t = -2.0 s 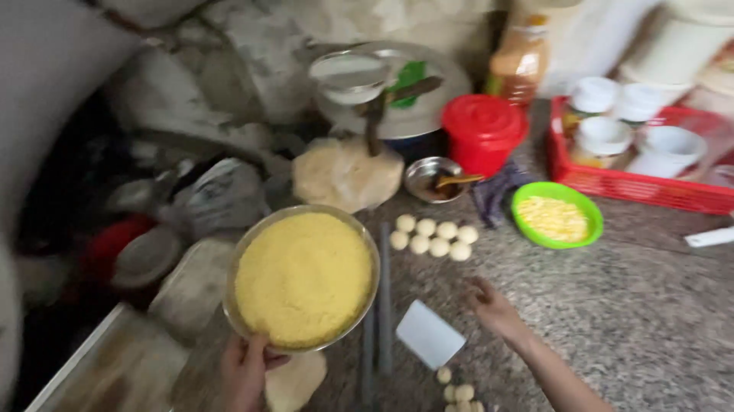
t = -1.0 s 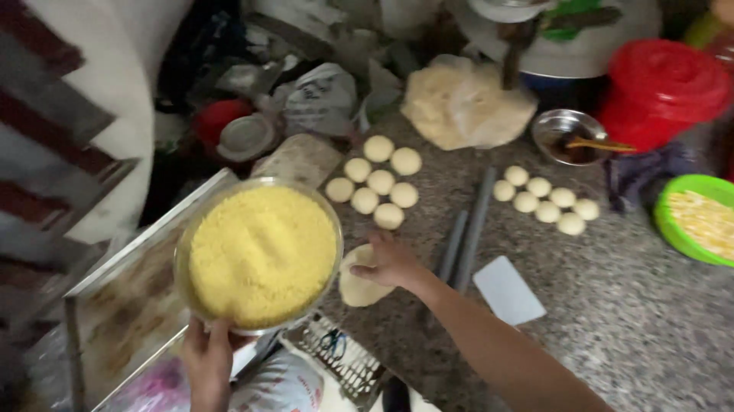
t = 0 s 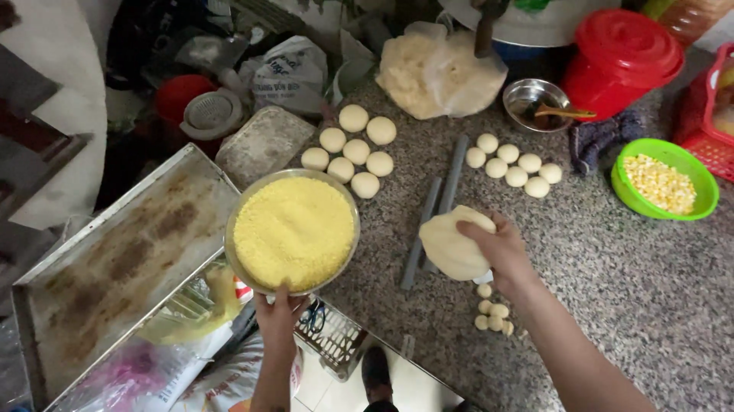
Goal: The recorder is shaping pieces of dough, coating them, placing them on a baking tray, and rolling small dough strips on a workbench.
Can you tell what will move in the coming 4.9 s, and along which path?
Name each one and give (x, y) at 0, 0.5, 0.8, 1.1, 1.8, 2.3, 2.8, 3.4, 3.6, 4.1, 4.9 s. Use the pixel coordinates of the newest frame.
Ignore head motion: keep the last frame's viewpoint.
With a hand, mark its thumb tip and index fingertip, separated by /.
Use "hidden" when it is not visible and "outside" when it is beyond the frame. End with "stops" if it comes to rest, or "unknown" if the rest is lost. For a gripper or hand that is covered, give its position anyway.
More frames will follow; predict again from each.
large lump of dough: (456, 243) (593, 302) (628, 352) (615, 373) outside (437, 328) (412, 323) (380, 297) stops
short gray rolling pin: (420, 232) (420, 232) (420, 232) (420, 232) (420, 232) (420, 232) (420, 232) (420, 232) (424, 220) (534, 231) (620, 308)
left hand: (284, 286)/(268, 277) (395, 340)/(388, 343) (401, 349)/(401, 351) (375, 384)/(378, 382) (387, 342)/(387, 350) (362, 409)/outside (417, 352)/(403, 332) (417, 281)/(404, 251) (410, 262)/(388, 243) (501, 288)/(489, 263) (516, 345)/(518, 333)
right hand: (462, 224)/(467, 217) (579, 262)/(574, 253) (607, 307)/(597, 294) (604, 334)/(596, 317) outside/(579, 394) (448, 310)/(448, 292) (471, 337)/(471, 306) (624, 290)/(605, 279) (614, 276)/(596, 268) (526, 267)/(511, 252) (624, 342)/(623, 309)

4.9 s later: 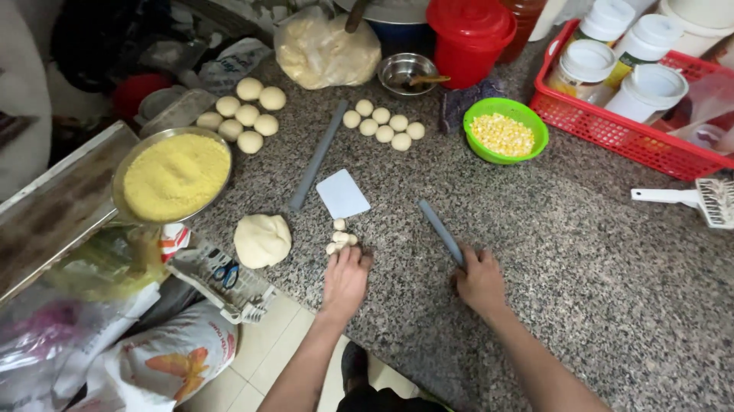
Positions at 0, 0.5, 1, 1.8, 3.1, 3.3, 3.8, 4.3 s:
short gray rolling pin: (445, 236) (455, 252) (439, 217) hidden (514, 231) (529, 239) (542, 243) (542, 243)
small dough piece: (339, 224) (339, 224) (374, 217) (439, 203) (465, 227) (484, 250) (477, 259) (475, 254)
left hand: (356, 272)/(360, 262) (272, 298)/(271, 301) (344, 220)/(337, 217) (441, 205)/(444, 196) (469, 221)/(470, 219) (484, 238)/(489, 239) (475, 252)/(478, 242) (467, 266)/(473, 250)
right hand: (459, 271)/(460, 242) (412, 232)/(417, 207) (444, 223)/(445, 209) (441, 209)/(437, 207) (527, 256)/(530, 242) (539, 259)/(547, 247) (510, 259)/(505, 241) (485, 278)/(485, 250)

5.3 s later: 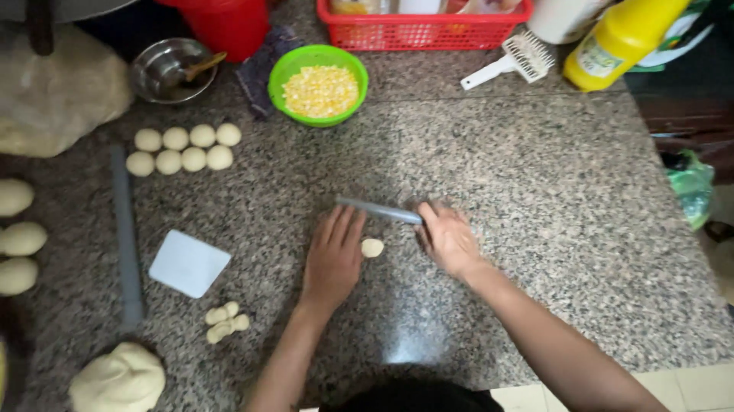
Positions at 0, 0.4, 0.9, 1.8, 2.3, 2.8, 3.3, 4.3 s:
short gray rolling pin: (396, 214) (370, 229) (356, 219) (361, 237) (342, 188) (340, 180) (286, 188) (286, 188)
left hand: (360, 242)/(359, 211) (351, 239)/(347, 214) (353, 214)/(339, 185) (350, 263)/(351, 236) (347, 205)/(334, 176) (343, 207)/(338, 181) (356, 239)/(356, 214) (366, 264)/(364, 238)
right hand: (419, 226)/(420, 210) (387, 241)/(381, 230) (374, 209)/(380, 182) (391, 251)/(391, 229) (369, 201)/(374, 171) (376, 157)/(383, 126) (372, 236)/(367, 212) (379, 263)/(374, 239)

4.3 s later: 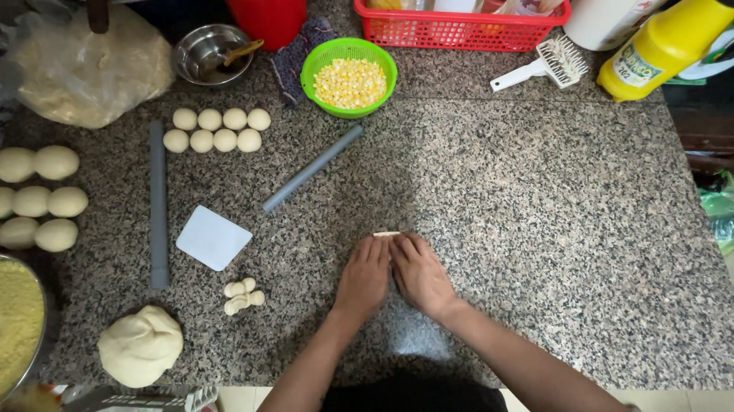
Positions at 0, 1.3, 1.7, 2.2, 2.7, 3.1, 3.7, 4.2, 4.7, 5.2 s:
small dough piece: (387, 233) (391, 247) (391, 252) (389, 258) (388, 262) (391, 269) (394, 255) (387, 229) (395, 261) (392, 230)
left hand: (383, 262)/(383, 237) (387, 275)/(386, 252) (389, 275)/(385, 253) (386, 287)/(385, 259) (385, 289)/(384, 263) (384, 291)/(386, 269) (381, 256)/(378, 237) (400, 231)/(382, 204) (409, 308)/(395, 271) (400, 243)/(389, 211)
right hand: (396, 262)/(393, 239) (398, 278)/(397, 250) (401, 279)/(399, 254) (401, 286)/(399, 261) (400, 290)/(399, 265) (402, 291)/(401, 269) (405, 264)/(404, 237) (401, 241)/(390, 208) (403, 310)/(403, 272) (397, 247)/(395, 214)

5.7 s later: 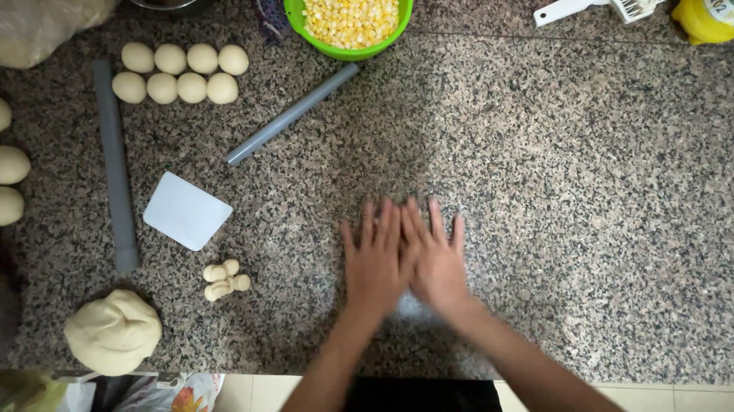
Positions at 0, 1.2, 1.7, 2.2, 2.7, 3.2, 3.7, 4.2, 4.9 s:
small dough piece: hidden (398, 225) (396, 215) (392, 204) (397, 211) (396, 207) (403, 205) (400, 209) (496, 91)
left hand: (418, 239)/(397, 200) (417, 275)/(396, 234) (397, 251)/(385, 209) (394, 227)/(385, 186) (382, 220)/(379, 199) (381, 220)/(378, 201) (378, 219)/(374, 202) (385, 216)/(383, 201) (488, 89)/(487, 78)
right hand: (407, 246)/(402, 205) (408, 269)/(403, 228) (402, 252)/(400, 212) (401, 235)/(396, 192) (413, 221)/(407, 194) (424, 206)/(417, 201) (486, 196)/(484, 208) (415, 216)/(414, 199) (521, 88)/(516, 81)

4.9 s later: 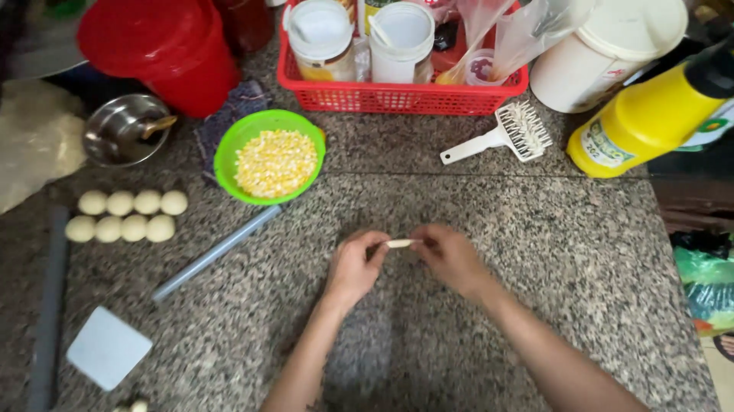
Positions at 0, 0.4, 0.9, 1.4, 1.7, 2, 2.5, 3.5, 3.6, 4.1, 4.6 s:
small dough piece: (399, 243) (409, 186) (416, 185) stops
small dough piece: outside outside outside outside outside outside outside (262, 377) (273, 366) (296, 337) (282, 343)
left hand: (384, 246)/(384, 236) (395, 185)/(396, 179) (369, 213)/(373, 195) (146, 400)/(144, 383) outside outside outside (254, 381)/(261, 366) (265, 374)/(272, 357) (286, 349)/(289, 340) (270, 374)/(281, 341)
right hand: (416, 245)/(414, 237) (422, 189)/(422, 180) (437, 201)/(441, 176) (294, 334)/(295, 301) (184, 404)/(182, 374) outside/(168, 394) outside (269, 372)/(274, 365) (281, 359)/(283, 355) (312, 337)/(310, 324) (296, 389)/(286, 345)

